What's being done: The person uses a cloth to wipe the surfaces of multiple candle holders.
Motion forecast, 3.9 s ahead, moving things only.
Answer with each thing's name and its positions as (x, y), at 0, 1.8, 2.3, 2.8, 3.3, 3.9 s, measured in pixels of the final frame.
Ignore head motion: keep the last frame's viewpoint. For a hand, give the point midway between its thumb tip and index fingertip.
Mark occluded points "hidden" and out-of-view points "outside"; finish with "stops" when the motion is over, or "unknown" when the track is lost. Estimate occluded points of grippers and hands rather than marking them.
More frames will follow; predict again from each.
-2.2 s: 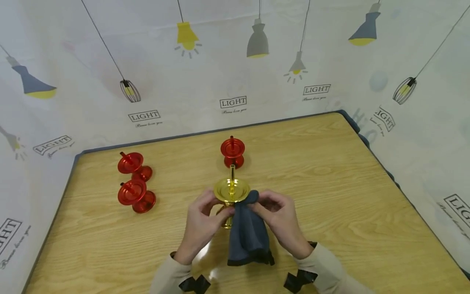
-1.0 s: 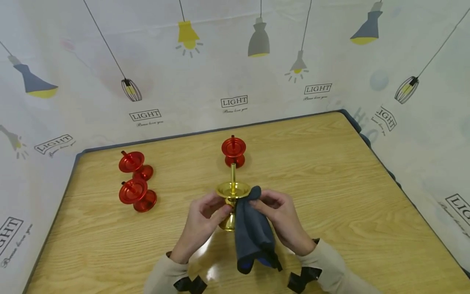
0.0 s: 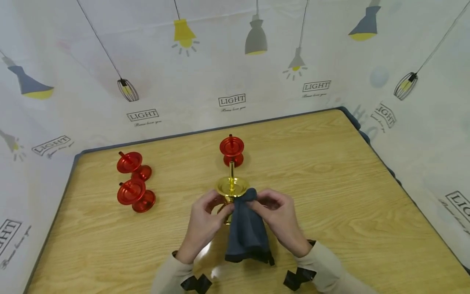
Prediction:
gold candle holder: (231, 197) (233, 177) stops
dark blue-gray cloth: (248, 229) (244, 232) (241, 241) (250, 230) (252, 237) (249, 245)
red candle holder: (137, 195) (137, 195) (150, 189) (218, 211) (228, 219) (222, 235)
left hand: (236, 196) (140, 199) (159, 185) (226, 209) (236, 220) (232, 215)
right hand: (247, 198) (252, 202) (249, 209) (263, 200) (253, 208) (250, 213)

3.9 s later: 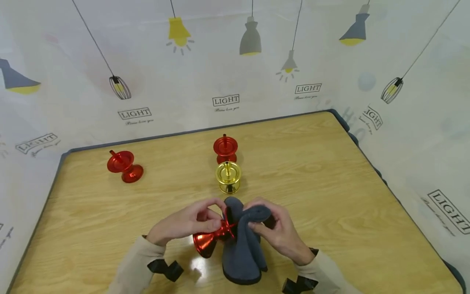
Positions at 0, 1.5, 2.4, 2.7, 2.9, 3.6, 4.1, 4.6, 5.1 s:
dark blue-gray cloth: (245, 243) (248, 231) (248, 231) (248, 234) (249, 228) (252, 239) (249, 227) (252, 231) (249, 232)
red candle holder: (219, 234) (227, 215) (226, 215) (225, 224) (230, 215) (227, 230) (229, 215) (226, 224) (226, 223)
left hand: (227, 215) (235, 217) (233, 215) (232, 215) (234, 214) (235, 221) (232, 215) stops
right hand: (245, 212) (253, 204) (253, 205) (252, 209) (254, 202) (253, 209) (252, 199) (248, 202) (248, 200)

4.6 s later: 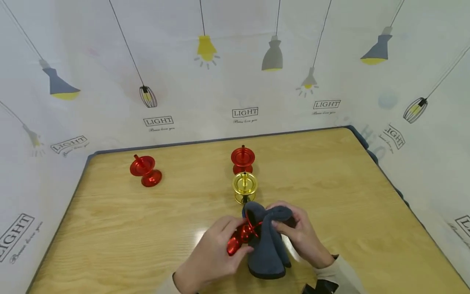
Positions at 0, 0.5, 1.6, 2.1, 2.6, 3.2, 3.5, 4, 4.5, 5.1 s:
dark blue-gray cloth: (269, 243) (266, 243) (274, 246) (270, 236) (277, 228) (280, 234) (277, 226) (279, 232) (279, 230) (285, 231)
red candle holder: (245, 233) (245, 232) (245, 245) (246, 228) (249, 224) (257, 231) (256, 225) (257, 228) (256, 228) (262, 228)
left hand: (250, 230) (248, 227) (251, 233) (252, 227) (251, 217) (259, 222) (261, 218) (261, 219) (264, 218) (269, 221)
right hand: (266, 212) (266, 211) (267, 212) (269, 209) (277, 211) (277, 214) (272, 210) (276, 209) (276, 212) (281, 214)

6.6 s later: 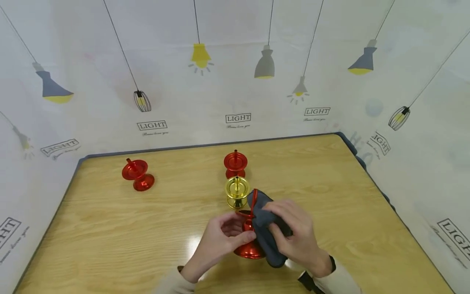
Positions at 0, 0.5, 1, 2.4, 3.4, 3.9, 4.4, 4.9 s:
dark blue-gray cloth: (269, 228) (270, 233) (266, 226) (270, 224) (272, 228) (270, 227) (270, 233) (265, 250)
red candle holder: (248, 228) (248, 231) (245, 226) (250, 225) (252, 227) (251, 227) (248, 231) (240, 210)
left hand: (253, 220) (251, 222) (251, 218) (250, 218) (256, 217) (255, 218) (252, 218) (243, 206)

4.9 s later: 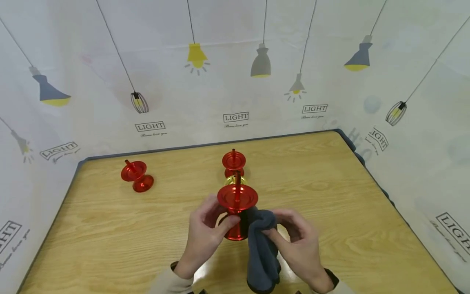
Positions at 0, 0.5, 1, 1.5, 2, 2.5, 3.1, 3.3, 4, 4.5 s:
dark blue-gray cloth: (263, 247) (266, 252) (262, 251) (263, 249) (260, 250) (264, 256) (260, 251) (255, 253) (254, 250) (258, 251)
red candle holder: (237, 208) (244, 220) (246, 217) (244, 217) (241, 215) (245, 217) (246, 210) (244, 212) (243, 209) (237, 217)
left hand: (240, 205) (245, 213) (250, 213) (246, 211) (247, 210) (247, 212) (249, 206) (248, 208) (241, 203) (240, 208)
right hand: (265, 217) (263, 217) (263, 215) (262, 216) (262, 217) (261, 219) (262, 215) (259, 217) (258, 216) (254, 214)

